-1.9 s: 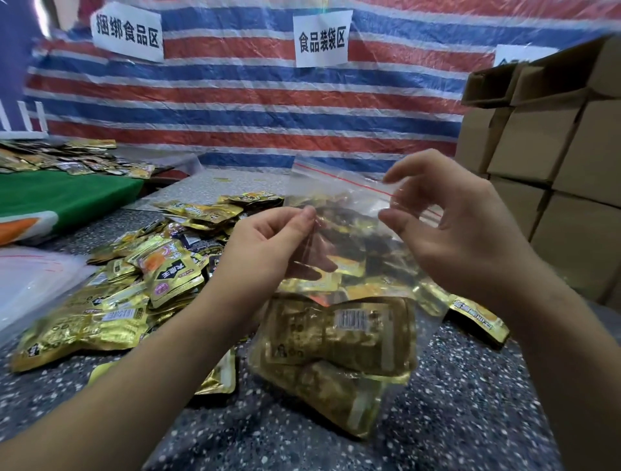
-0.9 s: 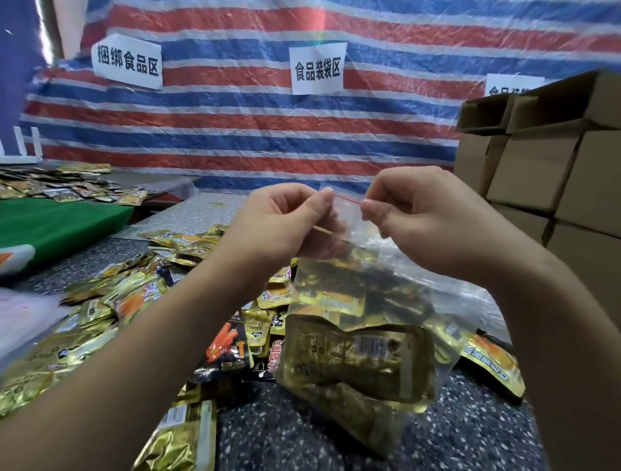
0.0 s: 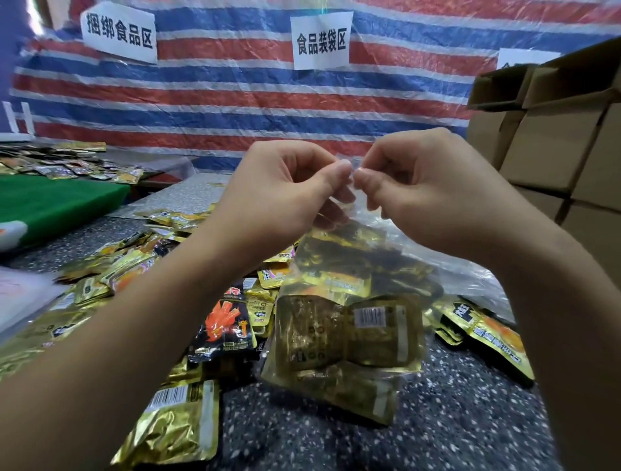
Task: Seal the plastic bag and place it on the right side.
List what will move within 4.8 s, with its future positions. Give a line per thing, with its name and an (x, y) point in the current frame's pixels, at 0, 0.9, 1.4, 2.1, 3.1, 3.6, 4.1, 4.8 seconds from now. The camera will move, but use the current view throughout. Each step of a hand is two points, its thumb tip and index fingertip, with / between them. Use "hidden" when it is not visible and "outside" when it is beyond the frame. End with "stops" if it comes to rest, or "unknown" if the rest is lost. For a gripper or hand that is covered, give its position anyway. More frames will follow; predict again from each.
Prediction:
clear zip bag of gold snack packets: (354, 296) (349, 296) (306, 242) (299, 238) (385, 175) (429, 211) stops
left hand: (345, 166)/(353, 184) (340, 151)/(346, 173) (276, 102)/(287, 131) (251, 98)/(262, 125) (291, 138)/(300, 137) (304, 160)/(316, 170) (305, 164)/(315, 180) (285, 246)/(285, 262)
right hand: (349, 174)/(357, 197) (352, 167)/(361, 188) (371, 166)/(384, 187) (384, 177)/(396, 192) (398, 180)/(389, 180) (377, 208)/(367, 220) (385, 199)/(368, 201) (373, 241)/(379, 274)

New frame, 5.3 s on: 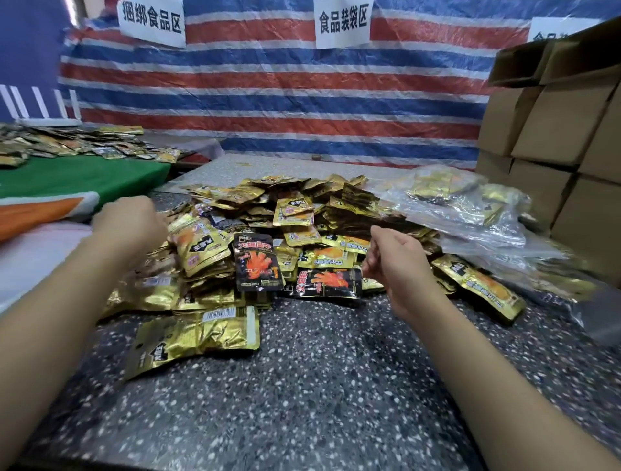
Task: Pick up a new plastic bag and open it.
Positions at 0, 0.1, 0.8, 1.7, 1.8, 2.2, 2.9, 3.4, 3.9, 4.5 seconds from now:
clear zip bag with red strip: hidden hidden (36, 265) (342, 187) (353, 196) (396, 216) (358, 228) (355, 233) (359, 241) (375, 236)
left hand: (161, 216)/(144, 228) (137, 225)/(111, 221) (94, 241)/(79, 248) (342, 254)/(358, 241) (342, 252)/(359, 240) (355, 241)/(356, 220) (339, 239)/(338, 256) (358, 275)/(328, 280) (342, 244)/(338, 266) (358, 250)/(358, 227)
right hand: (372, 230)/(372, 255) (369, 229)/(368, 256) (365, 234)/(366, 259) (379, 219)/(364, 250) (372, 235)/(365, 249) (400, 214)/(386, 238) (340, 241)/(343, 255) (343, 252)/(338, 266) (354, 233)/(359, 252) (399, 224)/(413, 249)

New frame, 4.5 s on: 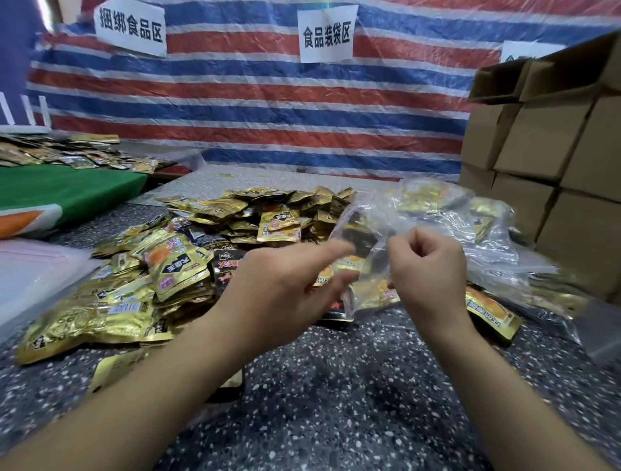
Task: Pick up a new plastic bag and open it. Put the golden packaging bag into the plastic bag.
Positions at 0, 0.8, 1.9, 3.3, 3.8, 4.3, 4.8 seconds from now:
clear zip bag with red strip: (369, 254) (341, 361) (322, 364) (313, 373) (307, 384) (307, 383) (299, 387)
black snack packet with orange picture: (335, 309) (335, 309) (355, 257) (340, 276) (332, 309) (331, 310) (319, 321)
left hand: (352, 272)/(351, 245) (286, 210)/(262, 258) (290, 223)/(260, 265) (298, 227)/(277, 269) (312, 243)/(293, 270) (311, 248)/(296, 272) (311, 270)/(291, 275)
right hand: (394, 241)/(409, 268) (375, 265)/(375, 273) (372, 247)/(370, 221) (348, 260)/(347, 250) (329, 283)/(320, 265) (337, 288)/(340, 303) (337, 292)/(359, 315)

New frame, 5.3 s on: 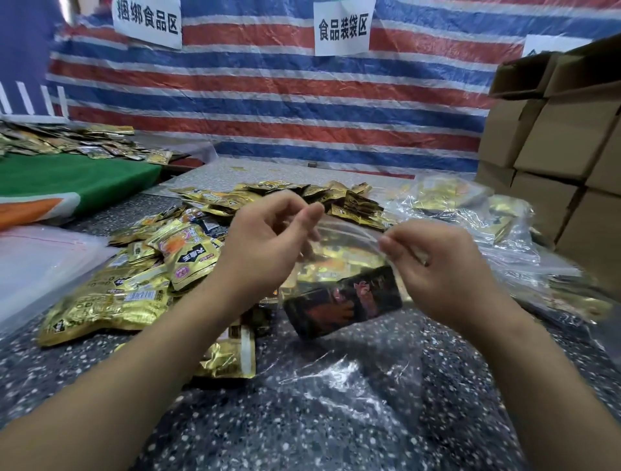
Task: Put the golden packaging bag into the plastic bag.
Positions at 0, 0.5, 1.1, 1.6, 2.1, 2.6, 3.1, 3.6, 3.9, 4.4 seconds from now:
clear zip bag with red strip: (344, 320) (354, 299) (350, 306) (352, 308) (362, 338) (359, 344) (351, 332) (352, 337) (354, 351) (354, 344)
black snack packet with orange picture: (343, 303) (349, 346) (343, 351) (343, 350) (344, 381) (346, 380) (344, 372) (342, 374) (337, 385) (339, 380)
gold snack packet with orange picture: hidden (396, 291) (379, 288) (386, 285) (426, 227) (398, 221) (385, 271) (386, 303) (381, 337) (381, 334)
left hand: (320, 209)/(318, 224) (309, 177)/(311, 202) (295, 178)/(298, 216) (303, 200)/(303, 221) (328, 256)/(332, 272) (322, 273)/(340, 273) (314, 238)/(329, 255) (336, 250)/(329, 258) (329, 223)/(321, 238) (346, 264)/(352, 290)
right hand: (380, 238)/(381, 259) (414, 202)/(400, 206) (370, 308)/(360, 273) (374, 294)/(390, 297) (434, 210)/(425, 211) (418, 205)/(403, 202) (383, 253)/(368, 240) (370, 283)/(374, 293) (354, 292)/(380, 314) (358, 288)/(367, 312)

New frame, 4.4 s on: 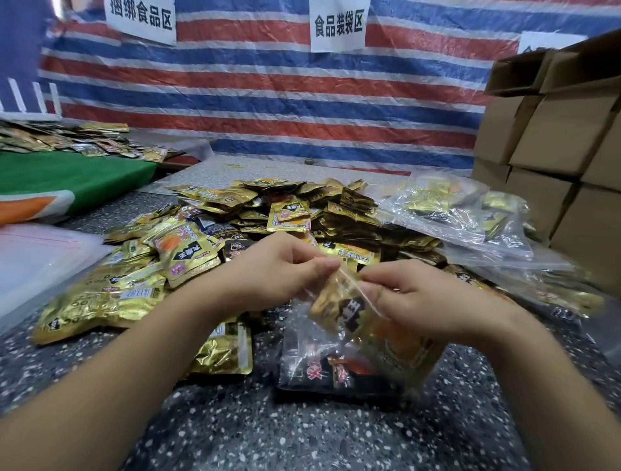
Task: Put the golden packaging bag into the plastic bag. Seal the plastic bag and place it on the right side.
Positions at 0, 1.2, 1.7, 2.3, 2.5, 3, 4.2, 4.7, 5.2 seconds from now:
clear zip bag with red strip: (349, 338) (353, 277) (359, 309) (360, 322) (360, 322) (360, 322) (367, 325) (359, 324) (356, 331)
black snack packet with orange picture: (335, 374) (341, 345) hidden hidden hidden hidden hidden hidden hidden
gold snack packet with orange picture: (376, 328) (345, 326) (352, 347) (352, 357) (351, 357) (352, 358) (352, 360) (345, 362) (347, 366)
left hand: (341, 259)/(347, 285) (310, 180)/(326, 206) (348, 216)/(355, 239) (354, 231)/(351, 264) (354, 233)/(358, 259) (357, 234)/(353, 265) (361, 242)/(365, 275) (336, 221)/(332, 257) (348, 231)/(342, 264)
right hand: (354, 283)/(362, 307) (417, 192)/(417, 210) (369, 225)/(363, 242) (356, 246)/(359, 264) (355, 246)/(360, 265) (352, 244)/(360, 266) (356, 254)/(368, 274) (362, 252)/(376, 267) (351, 246)/(360, 265)

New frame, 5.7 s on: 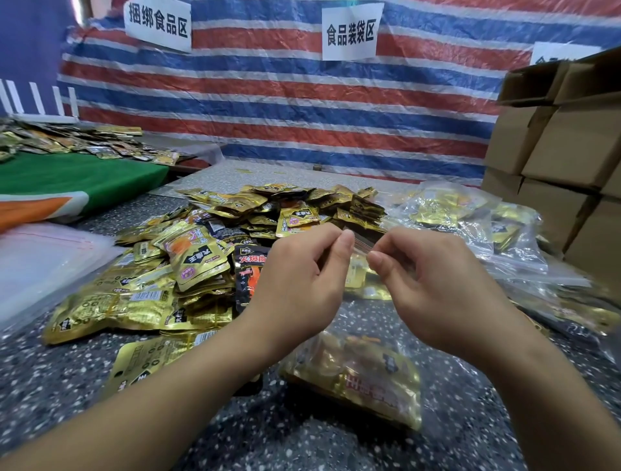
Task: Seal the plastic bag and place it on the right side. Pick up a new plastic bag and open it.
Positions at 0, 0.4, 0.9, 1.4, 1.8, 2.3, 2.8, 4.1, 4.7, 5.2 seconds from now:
clear zip bag with red strip: (361, 335) (358, 316) (344, 292) (344, 293) (343, 295) (341, 308) (325, 312) (385, 219) (415, 187) (412, 186)
gold snack packet with orange picture: (354, 377) (348, 362) (334, 348) (334, 349) (327, 350) (320, 357) (316, 354) (378, 245) hidden hidden
left hand: (347, 233)/(339, 266) (317, 211)/(317, 243) (284, 188)/(291, 219) (282, 187)/(290, 220) (281, 190)/(286, 223) (291, 199)/(296, 229) (272, 215)/(292, 232) (292, 211)/(300, 218) (313, 239)/(320, 248) (311, 238)/(317, 250)
right hand: (368, 254)/(374, 272) (384, 251)/(392, 271) (404, 245)/(416, 267) (401, 250)/(404, 266) (406, 250)/(403, 271) (386, 260)/(389, 281) (350, 270)/(352, 292) (386, 233)/(389, 248) (410, 194)/(422, 189) (409, 173)/(422, 164)

